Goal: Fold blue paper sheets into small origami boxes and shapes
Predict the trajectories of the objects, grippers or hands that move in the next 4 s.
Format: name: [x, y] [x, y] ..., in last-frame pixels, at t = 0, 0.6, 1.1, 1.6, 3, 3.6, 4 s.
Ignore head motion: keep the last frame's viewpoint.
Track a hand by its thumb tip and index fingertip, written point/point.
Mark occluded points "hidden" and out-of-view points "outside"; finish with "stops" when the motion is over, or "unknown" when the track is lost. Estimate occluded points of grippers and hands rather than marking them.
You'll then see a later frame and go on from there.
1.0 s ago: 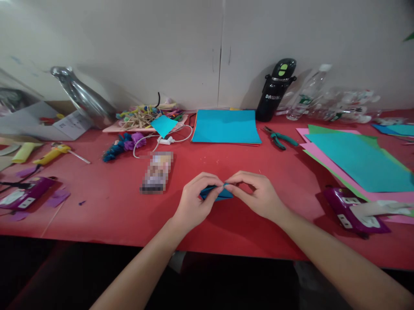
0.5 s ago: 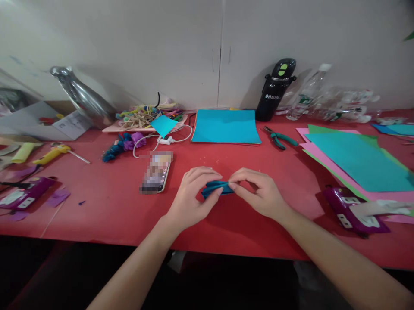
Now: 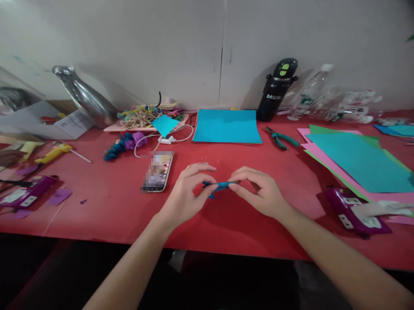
small blue origami box: [219, 187] [221, 190] [223, 191] [221, 193] [229, 189] [222, 179] [223, 180]
left hand: [215, 185]/[217, 186] [223, 189]/[225, 191] [217, 191]/[222, 188] [217, 192]/[220, 193] [213, 177]/[218, 171] [217, 178]/[216, 182] [222, 184]/[220, 184]
right hand: [233, 187]/[230, 186] [232, 189]/[227, 190] [236, 184]/[233, 186] [233, 187]/[230, 188] [235, 175]/[235, 180] [230, 182]/[230, 185] [231, 185]/[228, 184]

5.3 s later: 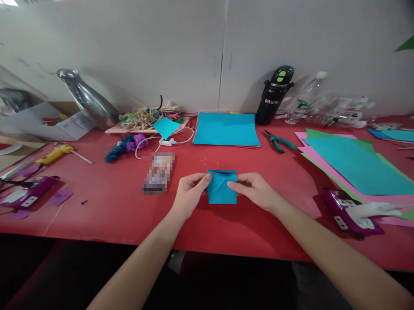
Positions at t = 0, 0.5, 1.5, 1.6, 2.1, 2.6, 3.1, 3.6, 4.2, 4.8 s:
small blue origami box: [222, 187] [222, 178] [230, 174] [231, 173] [224, 177] [223, 173] [224, 179] [223, 180] [222, 178] [221, 170]
left hand: [212, 177]/[215, 182] [218, 182]/[218, 181] [217, 188]/[221, 183] [221, 190]/[224, 182] [214, 178]/[210, 186] [206, 174]/[201, 181] [212, 177]/[210, 188] [209, 174]/[205, 184] [205, 173]/[208, 174] [216, 182]/[217, 178]
right hand: [229, 183]/[226, 189] [229, 185]/[226, 186] [237, 175]/[232, 177] [235, 176]/[232, 176] [233, 179]/[230, 182] [238, 171]/[240, 180] [236, 173]/[238, 181] [235, 171]/[238, 178] [238, 170]/[233, 163] [244, 164]/[238, 160]

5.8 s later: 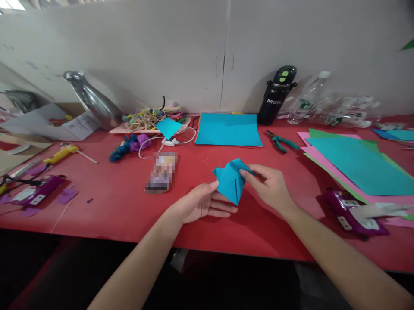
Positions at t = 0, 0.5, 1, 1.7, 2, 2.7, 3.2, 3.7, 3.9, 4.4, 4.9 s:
small blue origami box: [232, 180] [239, 177] [227, 178] [228, 183] [230, 183] [203, 167] [190, 160] [190, 149] [190, 149] hidden hidden
blue paper sheet: [229, 129] [229, 129] [229, 129] [229, 129] [229, 129] [229, 129] [229, 129] [225, 130] [229, 150] [212, 165] [198, 160]
left hand: [215, 179]/[232, 191] [213, 177]/[205, 177] [219, 183]/[220, 172] [216, 182]/[215, 165] [231, 203]/[224, 169] unknown
right hand: [242, 173]/[238, 173] [246, 171]/[241, 168] [235, 176]/[232, 169] [238, 181]/[238, 178] [239, 184]/[239, 181] [248, 160]/[244, 151] [237, 146]/[236, 143] [242, 147]/[245, 150] [238, 175]/[244, 180] [244, 180]/[246, 145] [248, 177]/[235, 158]

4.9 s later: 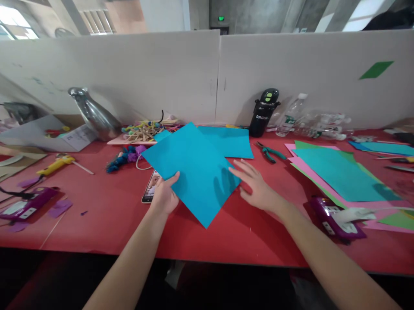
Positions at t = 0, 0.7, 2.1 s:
blue paper sheet: [195, 171] [199, 172] [213, 181]
left hand: [180, 170]/[176, 161] [184, 172]/[178, 161] [213, 191]/[208, 177]
right hand: [242, 186]/[229, 169] [237, 177]/[236, 173] [233, 182]/[229, 167]

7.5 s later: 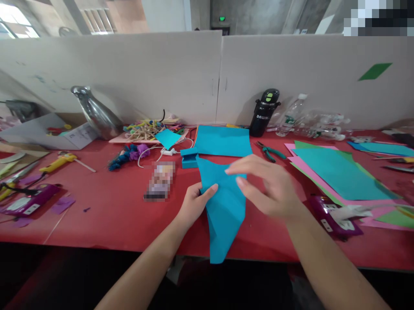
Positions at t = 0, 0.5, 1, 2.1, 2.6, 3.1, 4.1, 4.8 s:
blue paper sheet: [223, 201] [220, 194] [222, 190] [226, 193] [222, 173] [218, 165] [219, 178] [219, 179]

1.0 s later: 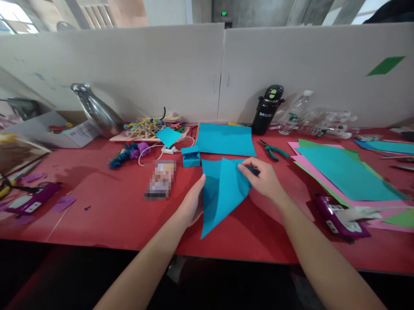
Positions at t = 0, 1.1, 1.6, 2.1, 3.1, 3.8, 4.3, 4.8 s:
blue paper sheet: [223, 189] [228, 192] [223, 171] [219, 164] [220, 177] [220, 178] [206, 163] [192, 160]
right hand: [240, 166]/[242, 171] [237, 175]/[236, 177] [238, 171]/[242, 155] unknown

